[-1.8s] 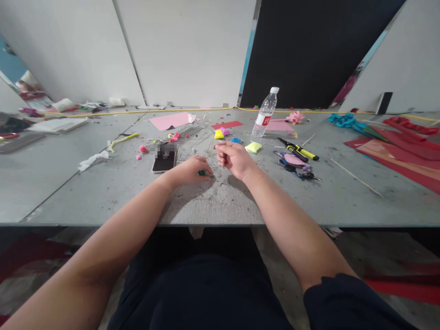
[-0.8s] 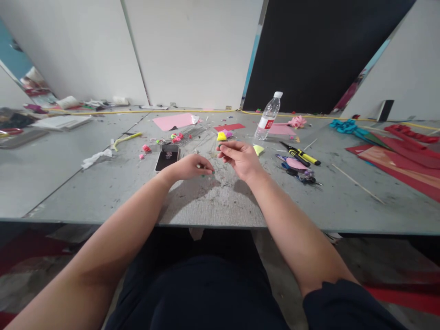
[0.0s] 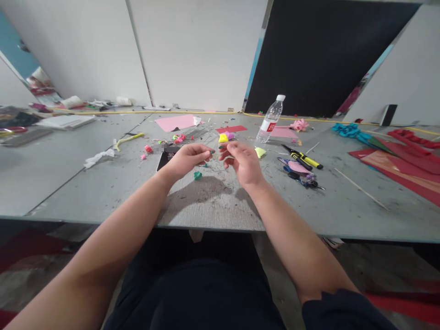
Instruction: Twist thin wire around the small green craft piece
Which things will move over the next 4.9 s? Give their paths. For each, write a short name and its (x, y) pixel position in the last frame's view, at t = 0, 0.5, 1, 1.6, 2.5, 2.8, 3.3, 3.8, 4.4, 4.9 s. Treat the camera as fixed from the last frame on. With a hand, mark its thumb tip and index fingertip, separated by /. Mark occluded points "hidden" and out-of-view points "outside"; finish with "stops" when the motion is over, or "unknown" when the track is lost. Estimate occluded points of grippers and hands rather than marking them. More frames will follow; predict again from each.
small green craft piece: (212, 152) (209, 149) (212, 146) (211, 145) (210, 144) (210, 145) (209, 144) (210, 146) (213, 153) (214, 154)
left hand: (213, 155)/(211, 156) (211, 152)/(207, 152) (215, 146)/(213, 150) (212, 145)/(210, 148) (210, 144)/(210, 149) (209, 143)/(209, 151) (210, 143)/(208, 151) (209, 144)/(207, 150) (215, 153)/(211, 156) (216, 154)/(214, 158)
right hand: (225, 144)/(220, 149) (228, 144)/(218, 150) (235, 142)/(215, 149) (232, 151)/(211, 145) (221, 159)/(208, 141) (219, 160)/(207, 142) (217, 160)/(205, 143) (212, 161)/(204, 142) (213, 152)/(213, 151) (213, 152)/(214, 154)

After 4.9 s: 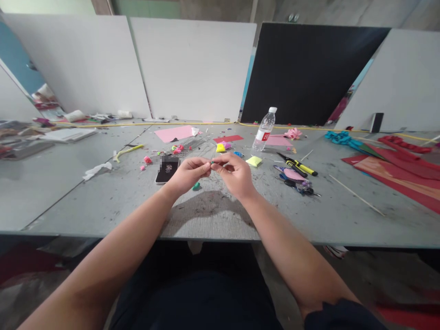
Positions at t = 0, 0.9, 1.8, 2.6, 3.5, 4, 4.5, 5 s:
green clay lump: (197, 186) (197, 186) (216, 185) (212, 172) (206, 180) (202, 187) stops
small green craft piece: (212, 164) (204, 154) hidden hidden hidden hidden hidden hidden
left hand: (214, 165)/(212, 168) (206, 153)/(203, 162) (216, 189)/(219, 187) (210, 192)/(214, 193) (206, 186)/(207, 185) (207, 183)/(206, 185) (212, 172)/(211, 175) (212, 171)/(210, 176)
right hand: (211, 163)/(212, 164) (201, 176)/(204, 175) (215, 174)/(213, 174) (217, 172)/(215, 174) (218, 169)/(218, 173) (211, 178)/(210, 180) (212, 170)/(210, 173) (214, 170)/(217, 174)

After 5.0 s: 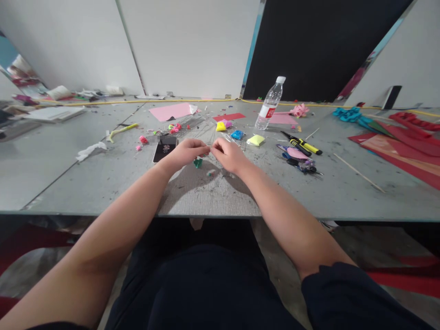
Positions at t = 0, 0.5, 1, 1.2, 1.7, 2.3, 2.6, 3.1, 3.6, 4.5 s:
left hand: (210, 150)/(208, 155) (209, 151)/(207, 156) (210, 153)/(207, 157) (210, 154)/(207, 158) (208, 151)/(204, 156) (197, 164)/(196, 164) (199, 165)/(196, 164) (202, 158)/(202, 160) (209, 152)/(208, 157) (199, 153)/(196, 155)

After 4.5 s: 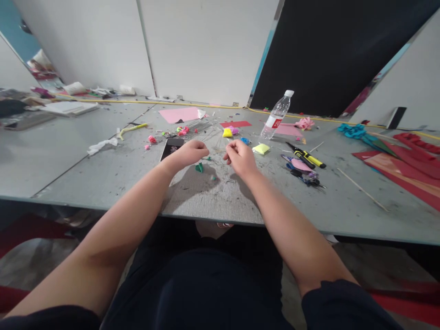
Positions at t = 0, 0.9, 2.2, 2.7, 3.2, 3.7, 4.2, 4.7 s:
green clay lump: (199, 168) (204, 167) (217, 164) stops
left hand: (206, 156)/(203, 158) (203, 169)/(205, 166) (215, 157)/(214, 161) (214, 155)/(211, 157) (214, 157)/(208, 159) (215, 161)/(209, 163) (214, 164)/(209, 164) (211, 167)/(212, 168)
right hand: (225, 148)/(225, 152) (215, 162)/(220, 163) (215, 153)/(216, 154) (215, 153)/(210, 153) (214, 155)/(212, 154) (212, 162)/(215, 159) (215, 165)/(218, 160) (219, 147)/(220, 150)

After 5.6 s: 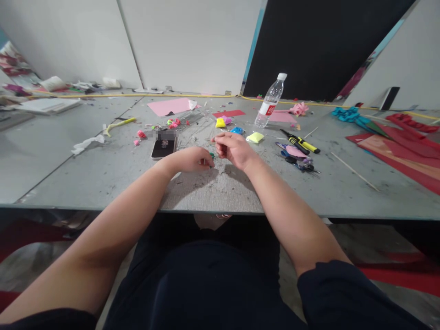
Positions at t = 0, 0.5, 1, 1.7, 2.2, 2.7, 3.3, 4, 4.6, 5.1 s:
small green craft piece: (211, 168) (212, 137) (209, 134) (207, 134) (206, 135) (206, 137) (203, 139) (203, 143) (204, 144) (205, 140)
thin wire: (213, 139) (223, 130) (214, 135) (210, 137) (208, 138) (209, 139) (206, 141) stops
left hand: (207, 169)/(213, 171) (212, 141)/(214, 138) (210, 136)/(214, 134) (209, 138)/(207, 135) (208, 142)/(202, 138) (209, 144)/(204, 138) (209, 146)/(200, 142) (208, 152)/(199, 146) (208, 153)/(200, 146) (208, 146)/(204, 143)
right hand: (211, 137)/(215, 141) (226, 118)/(224, 134) (215, 133)/(211, 146) (207, 136)/(210, 148) (208, 137)/(208, 146) (207, 138)/(206, 146) (207, 141)/(206, 148) (203, 145)/(206, 151) stops

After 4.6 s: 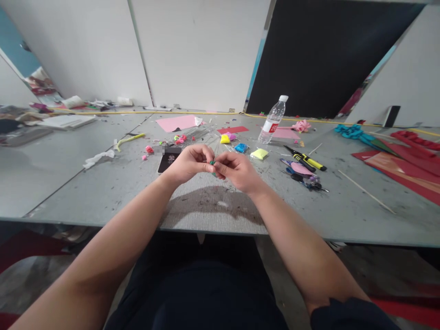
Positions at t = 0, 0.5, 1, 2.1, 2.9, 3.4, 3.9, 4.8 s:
green clay lump: (214, 174) (214, 174) (214, 174) (213, 168) (217, 163) (209, 160) (185, 156) hidden
small green craft piece: (212, 163) (213, 159) (216, 158) (194, 165) (198, 166) (199, 168) stops
thin wire: (214, 164) (214, 161) (214, 161) (190, 162) (194, 166) hidden hidden hidden
left hand: (216, 171)/(208, 164) (216, 165)/(212, 161) (217, 164)/(217, 160) (192, 164)/(195, 164) (193, 170)/(196, 170) (211, 164)/(212, 161) (191, 162)/(189, 162) (193, 170)/(196, 170)
right hand: (212, 164)/(214, 168) (212, 162)/(214, 165) (214, 161)/(217, 166) (206, 172)/(208, 166) (217, 168)/(218, 167) (211, 163)/(210, 164) (222, 156)/(224, 159) (212, 169)/(209, 170)

